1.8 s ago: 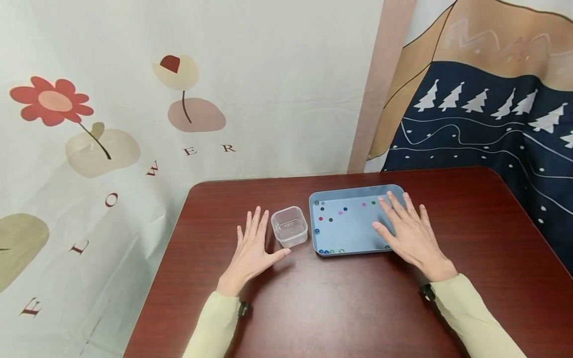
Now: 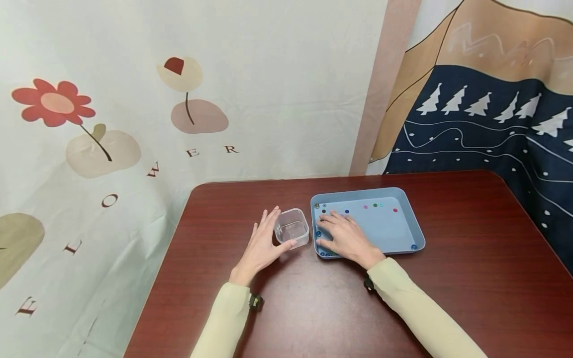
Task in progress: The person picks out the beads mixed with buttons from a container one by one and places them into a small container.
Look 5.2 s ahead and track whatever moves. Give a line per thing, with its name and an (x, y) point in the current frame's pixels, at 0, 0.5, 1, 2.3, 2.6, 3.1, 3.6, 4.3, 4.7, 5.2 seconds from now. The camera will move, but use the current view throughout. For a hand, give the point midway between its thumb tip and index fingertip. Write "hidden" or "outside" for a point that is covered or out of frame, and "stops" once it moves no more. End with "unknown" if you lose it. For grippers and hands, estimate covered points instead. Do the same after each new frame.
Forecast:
blue glass bead: (319, 235) (319, 235) (320, 232) (307, 217) (303, 219) (301, 222) (303, 230) stops
right hand: (309, 233) (309, 235) (312, 232) (296, 219) (293, 220) (292, 224) (298, 218) (311, 213) stops

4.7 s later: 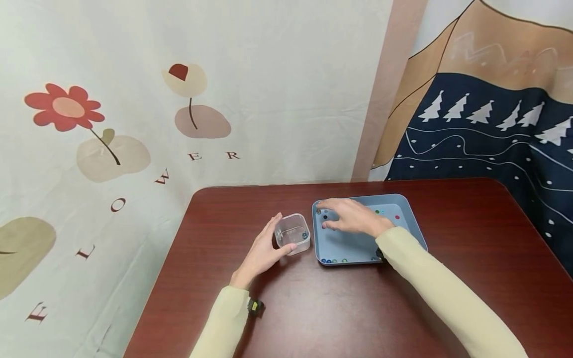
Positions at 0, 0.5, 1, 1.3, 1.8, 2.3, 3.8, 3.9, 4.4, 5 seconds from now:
dark clear glass bead: (319, 210) (319, 210) (319, 210) (319, 211) (319, 214) (319, 216) (315, 209) (314, 212) (308, 218) (300, 225)
right hand: (312, 217) (311, 217) (311, 218) (311, 220) (310, 221) (310, 222) (307, 214) (306, 215) (300, 221) (289, 228)

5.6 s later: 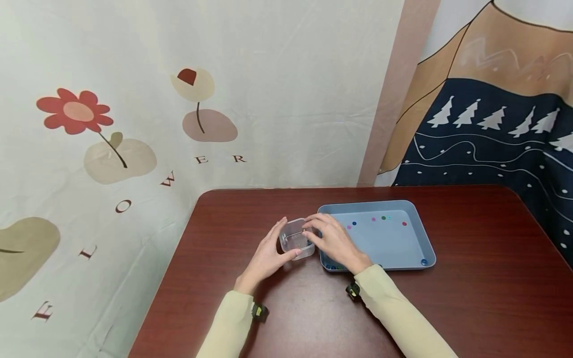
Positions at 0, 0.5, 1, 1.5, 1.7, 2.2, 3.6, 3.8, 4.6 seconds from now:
right hand: (295, 232) (298, 230) (312, 231) (333, 242) (341, 246) (348, 250) (336, 257) (334, 257) (320, 255)

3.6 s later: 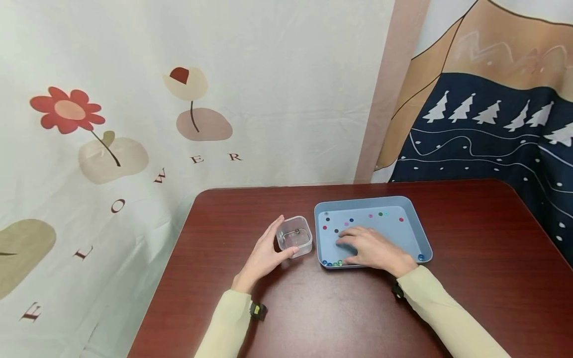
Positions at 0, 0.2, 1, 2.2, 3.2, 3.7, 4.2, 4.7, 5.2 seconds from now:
blue glass bead: (325, 263) (325, 263) (325, 263) (323, 249) (323, 238) (308, 232) (301, 229) (303, 227) hidden
right hand: (333, 254) (330, 254) (316, 252) (314, 252) (315, 239) (300, 234) (295, 231) (296, 230) (302, 225)

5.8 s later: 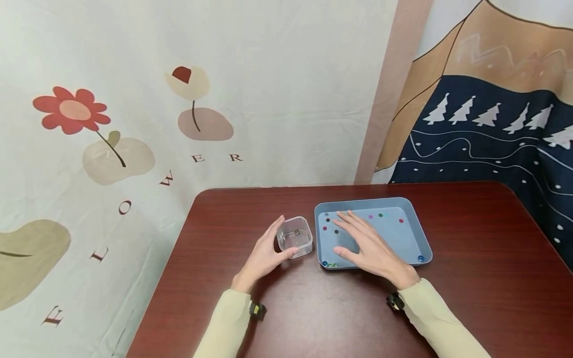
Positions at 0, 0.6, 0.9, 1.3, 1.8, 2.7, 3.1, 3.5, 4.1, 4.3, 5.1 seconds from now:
blue glass bead: (325, 263) (325, 263) (325, 263) (325, 263) (325, 263) (325, 258) (325, 254) (326, 251) (325, 241) (323, 239) (312, 231)
right hand: (325, 236) (328, 251) (324, 255) (319, 256) (317, 257) (315, 258) (315, 257) (316, 254) (316, 244) (315, 242) (303, 235)

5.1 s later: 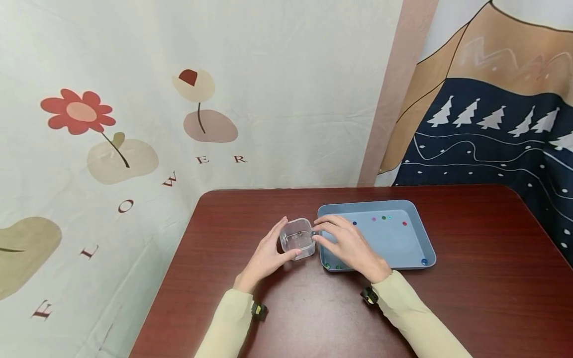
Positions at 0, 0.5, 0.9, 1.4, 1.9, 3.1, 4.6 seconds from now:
right hand: (306, 237) (298, 233) (296, 232) (297, 232) (302, 231) (346, 243) (337, 250)

